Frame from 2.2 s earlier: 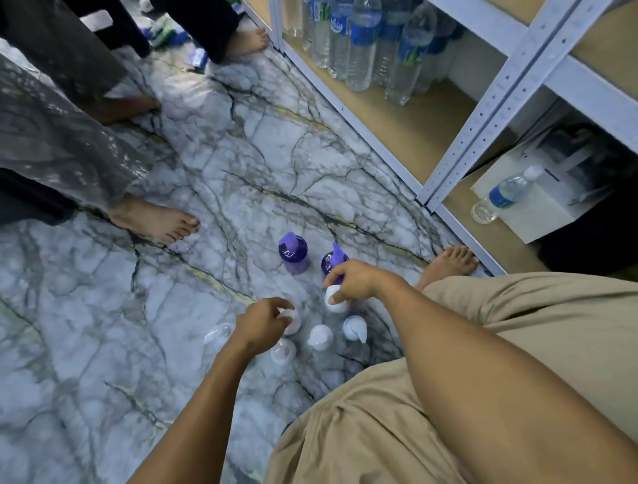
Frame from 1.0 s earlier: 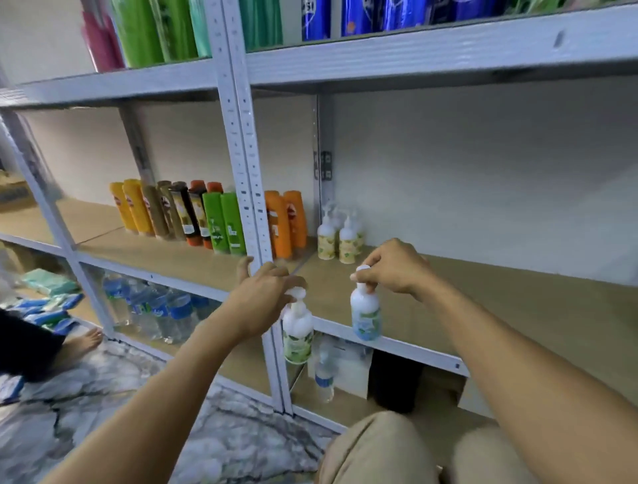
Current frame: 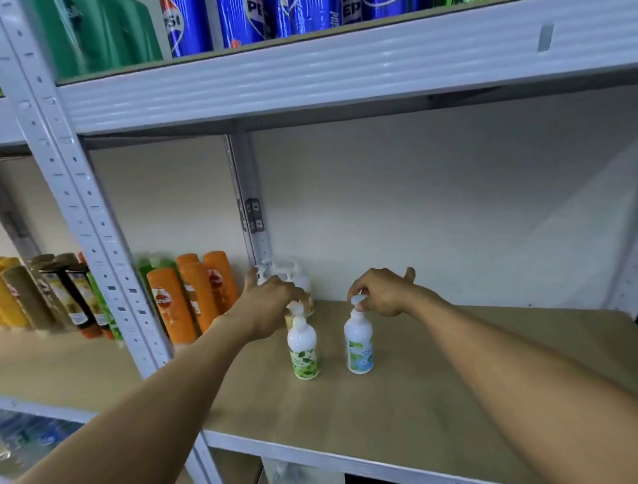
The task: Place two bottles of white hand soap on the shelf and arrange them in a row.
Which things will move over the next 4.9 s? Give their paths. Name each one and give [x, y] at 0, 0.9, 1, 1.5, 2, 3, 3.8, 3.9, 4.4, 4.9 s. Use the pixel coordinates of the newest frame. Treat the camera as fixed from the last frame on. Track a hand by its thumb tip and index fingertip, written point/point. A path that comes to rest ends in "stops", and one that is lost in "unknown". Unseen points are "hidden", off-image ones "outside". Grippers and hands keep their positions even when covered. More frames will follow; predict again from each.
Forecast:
white pump soap bottle with green label: [303, 347] [301, 346] [301, 346] [290, 335] [311, 335] [335, 314] [351, 292] stops
white pump soap bottle with blue label: [359, 341] [357, 337] [357, 337] [357, 337] [357, 337] [401, 329] stops
left hand: [284, 305]/[308, 298] [250, 373]/[239, 358] [252, 371]/[239, 358] [253, 371]/[238, 357] [253, 372]/[249, 361] [345, 333]/[332, 315] [361, 313]/[345, 295] [361, 312]/[344, 298] stops
right hand: [356, 300]/[349, 297] [307, 366]/[320, 327] [305, 370]/[324, 330] [286, 361]/[297, 330] [309, 365]/[316, 329] [396, 355]/[409, 326] stops

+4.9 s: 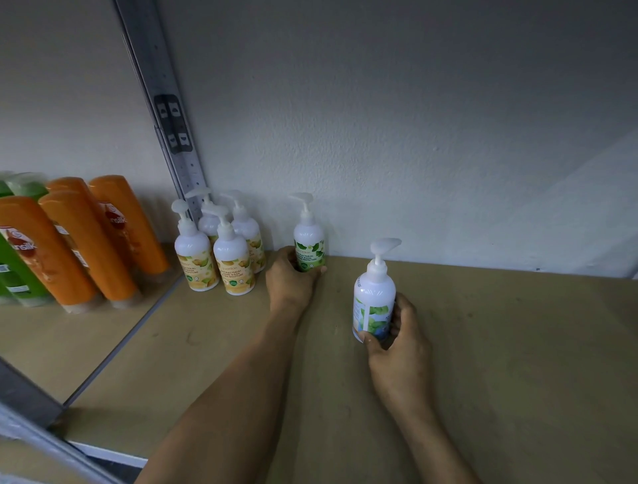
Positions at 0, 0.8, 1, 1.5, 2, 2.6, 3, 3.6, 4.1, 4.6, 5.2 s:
white pump soap bottle with blue label: [374, 300] [377, 300] [404, 294] [437, 254] [447, 252] [439, 253] [441, 252] [445, 251] [447, 250] [447, 237] [447, 237]
left hand: [324, 267]/[300, 252] [305, 319]/[290, 295] [288, 338]/[282, 315] [291, 337]/[285, 310] [295, 333]/[289, 307] [296, 333]/[290, 307] [296, 333]/[290, 306] [296, 333]/[289, 305] [295, 333]/[288, 305] [282, 365]/[281, 336] outside
right hand: [361, 336]/[387, 296] [368, 337]/[383, 295] [392, 328]/[411, 292] [423, 283]/[447, 253] [437, 282]/[456, 249] [425, 282]/[447, 258] [432, 283]/[447, 257] [435, 282]/[451, 261] [434, 282]/[454, 259] [362, 396]/[370, 342] outside

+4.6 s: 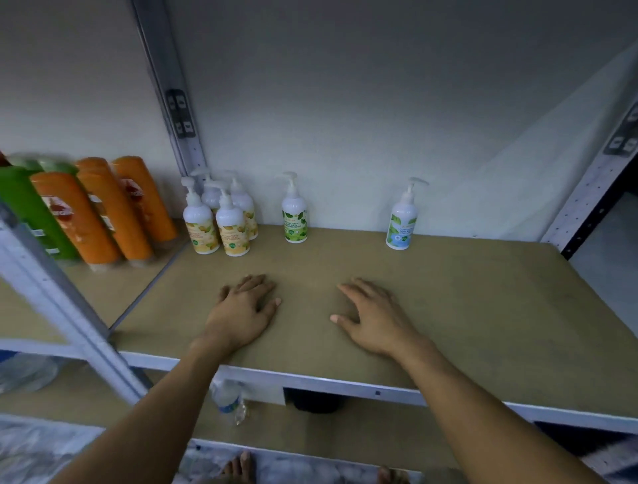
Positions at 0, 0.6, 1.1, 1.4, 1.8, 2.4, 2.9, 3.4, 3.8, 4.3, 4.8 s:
white pump soap bottle with green label: hidden hidden outside outside outside outside outside [256, 345] [320, 279] [334, 276] [329, 275]
white pump soap bottle with blue label: hidden outside outside outside outside outside [219, 478] [363, 315] [391, 281] [393, 282] [395, 272]
left hand: [277, 297]/[275, 281] outside outside outside outside outside outside [230, 280]/[251, 275] [303, 229]/[330, 230] [321, 245]/[354, 221] [263, 304]/[255, 284]
right hand: [334, 314]/[342, 282] outside outside outside outside outside outside/[179, 467] [351, 254]/[372, 268] [394, 222]/[403, 230] [393, 241]/[409, 217] [334, 304]/[356, 279]

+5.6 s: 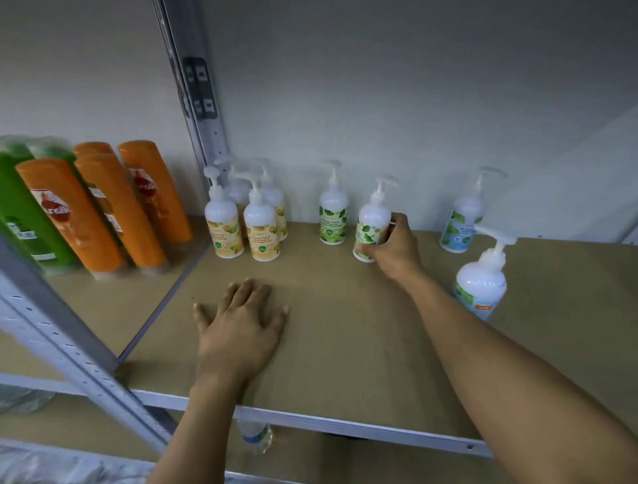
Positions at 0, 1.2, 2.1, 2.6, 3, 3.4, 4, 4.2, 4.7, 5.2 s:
white pump soap bottle with green label: [372, 228] [366, 216] stops
white pump soap bottle with blue label: [480, 284] [480, 284] [480, 284] [480, 284] [480, 284] [487, 276] [512, 225] stops
left hand: [285, 302]/[268, 280] [286, 300]/[269, 279] [287, 302]/[270, 279] [315, 320]/[310, 300] [384, 320]/[364, 296] [393, 308]/[374, 284] stops
right hand: [356, 248]/[381, 222] [357, 241]/[374, 217] [362, 240]/[374, 217] [410, 320]/[403, 300] [467, 330]/[505, 300] [468, 305]/[489, 279] [497, 245]/[514, 227] [489, 245]/[512, 224] [489, 248]/[512, 228] [476, 244]/[513, 227]

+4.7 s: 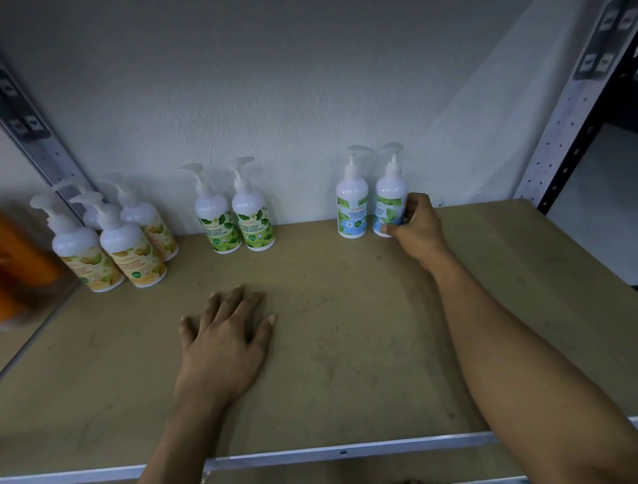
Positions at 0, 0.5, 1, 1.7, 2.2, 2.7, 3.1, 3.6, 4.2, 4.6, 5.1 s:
left hand: [270, 316]/[258, 290] [270, 316]/[258, 290] [270, 316]/[258, 289] [269, 315]/[258, 290] [271, 315]/[258, 290] [269, 314]/[259, 289] [266, 330]/[260, 307] outside unknown
right hand: [381, 228]/[401, 204] [367, 226]/[399, 203] [380, 225]/[396, 201] [386, 226]/[395, 201] [381, 225]/[391, 201] [381, 226]/[397, 200] [354, 316]/[363, 285] outside outside outside outside

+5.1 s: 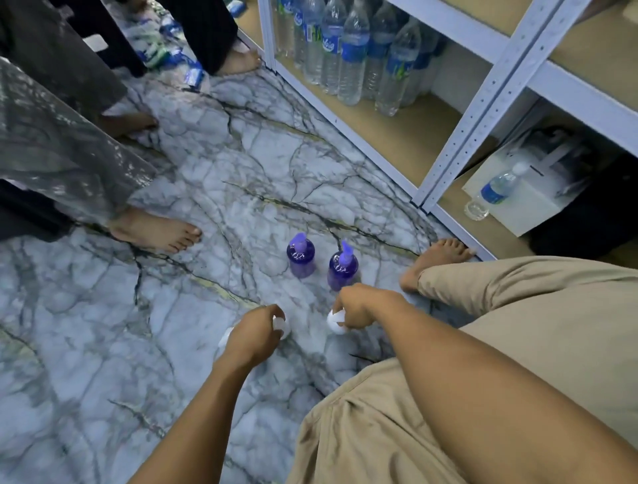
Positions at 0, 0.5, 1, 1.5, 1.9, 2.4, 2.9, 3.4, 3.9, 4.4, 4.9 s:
white pump soap bottle with green label: [280, 325] [366, 271] outside outside outside outside outside outside outside stops
white pump soap bottle with green label: [338, 320] [460, 229] outside outside outside outside stops
left hand: [277, 331]/[282, 326] [370, 249]/[384, 247] outside outside outside outside outside outside outside outside outside
right hand: [344, 323]/[338, 318] [489, 217]/[481, 204] outside outside outside outside outside outside outside outside outside

